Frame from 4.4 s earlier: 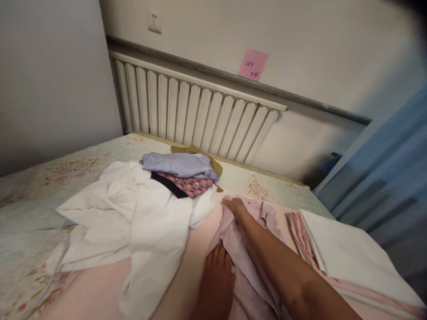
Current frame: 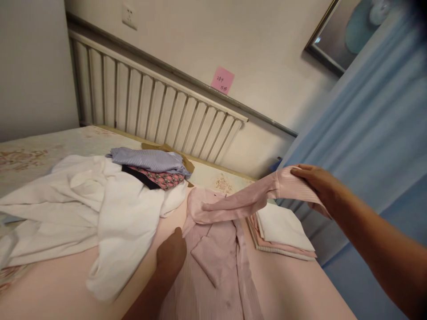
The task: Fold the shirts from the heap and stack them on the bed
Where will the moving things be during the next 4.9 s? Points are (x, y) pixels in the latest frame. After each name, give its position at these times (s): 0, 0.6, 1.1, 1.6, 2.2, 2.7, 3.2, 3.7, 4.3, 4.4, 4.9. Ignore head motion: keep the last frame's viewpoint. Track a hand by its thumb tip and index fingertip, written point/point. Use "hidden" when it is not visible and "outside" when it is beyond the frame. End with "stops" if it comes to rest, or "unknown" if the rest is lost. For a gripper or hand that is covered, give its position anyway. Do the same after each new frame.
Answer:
pale pink long-sleeved shirt: (213, 253) (215, 258) (216, 257) (215, 260) (225, 265) (238, 265) (228, 261) (230, 261) (233, 263) (233, 264) (231, 267)
left hand: (180, 239)/(180, 241) (180, 238)/(180, 240) (181, 238)/(180, 239) (181, 241)/(180, 240) (170, 296)/(171, 293) (200, 288)/(202, 296) outside/(231, 308) (210, 304)/(212, 289) outside outside outside
right hand: (289, 170)/(285, 170) (294, 200)/(292, 197) unknown

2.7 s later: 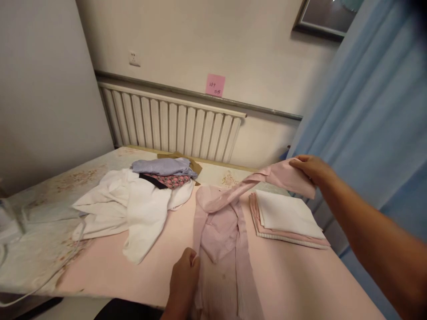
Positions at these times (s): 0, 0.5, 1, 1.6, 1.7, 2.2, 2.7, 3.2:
left hand: (194, 258)/(196, 263) (225, 294)/(225, 278) (204, 271)/(208, 262) (210, 304)/(216, 293) (210, 301)/(215, 295) (211, 309)/(214, 308) (213, 264)/(215, 250) (219, 246)/(217, 232)

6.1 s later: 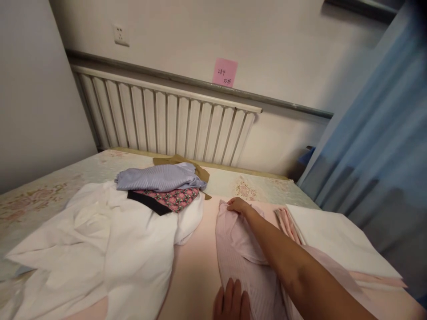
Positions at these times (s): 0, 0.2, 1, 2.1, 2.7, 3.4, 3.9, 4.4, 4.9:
pale pink long-sleeved shirt: (248, 267) (248, 267) (248, 269) (250, 262) (256, 279) (259, 282) (267, 295) (267, 299) (265, 294)
left hand: (250, 314)/(246, 295) (253, 314)/(246, 295) outside/(248, 296) outside/(248, 294) (248, 319)/(251, 292) stops
right hand: (224, 205)/(226, 203) (222, 202)/(223, 200) (217, 205)/(216, 204) (208, 225)/(210, 212) (343, 280)/(335, 272) (372, 280)/(375, 287) (414, 239)/(412, 250) (417, 246)/(410, 258) outside

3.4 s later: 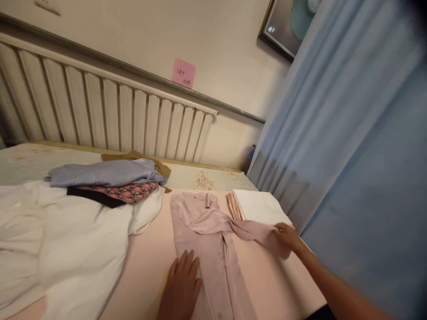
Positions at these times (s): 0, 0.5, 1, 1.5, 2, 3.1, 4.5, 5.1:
right hand: (274, 229)/(276, 233) (279, 195)/(281, 202) (275, 197)/(276, 205) (236, 281)/(237, 285) outside/(228, 319) (215, 224)/(212, 226) (212, 204)/(211, 201) (191, 223)/(194, 212)

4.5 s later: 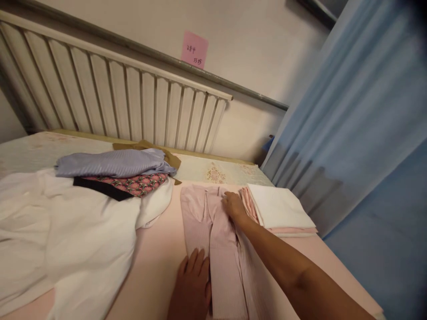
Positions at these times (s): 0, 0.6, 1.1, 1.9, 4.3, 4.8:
right hand: (224, 198)/(223, 195) (202, 218)/(205, 206) (235, 210)/(233, 208) (239, 201)/(237, 203) (227, 188)/(225, 187) (232, 189)/(233, 185)

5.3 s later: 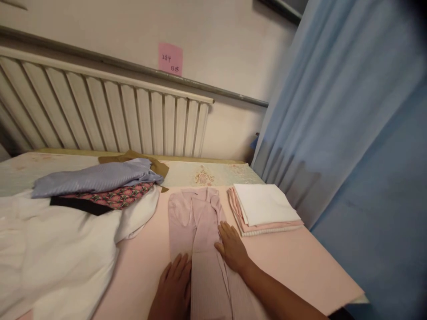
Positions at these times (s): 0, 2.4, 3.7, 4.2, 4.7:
pale pink long-sleeved shirt: (202, 250) (210, 273) stops
left hand: (186, 280)/(194, 260) outside unknown
right hand: (217, 244)/(217, 226) outside outside (263, 318)/(246, 308) (250, 315)/(235, 304)

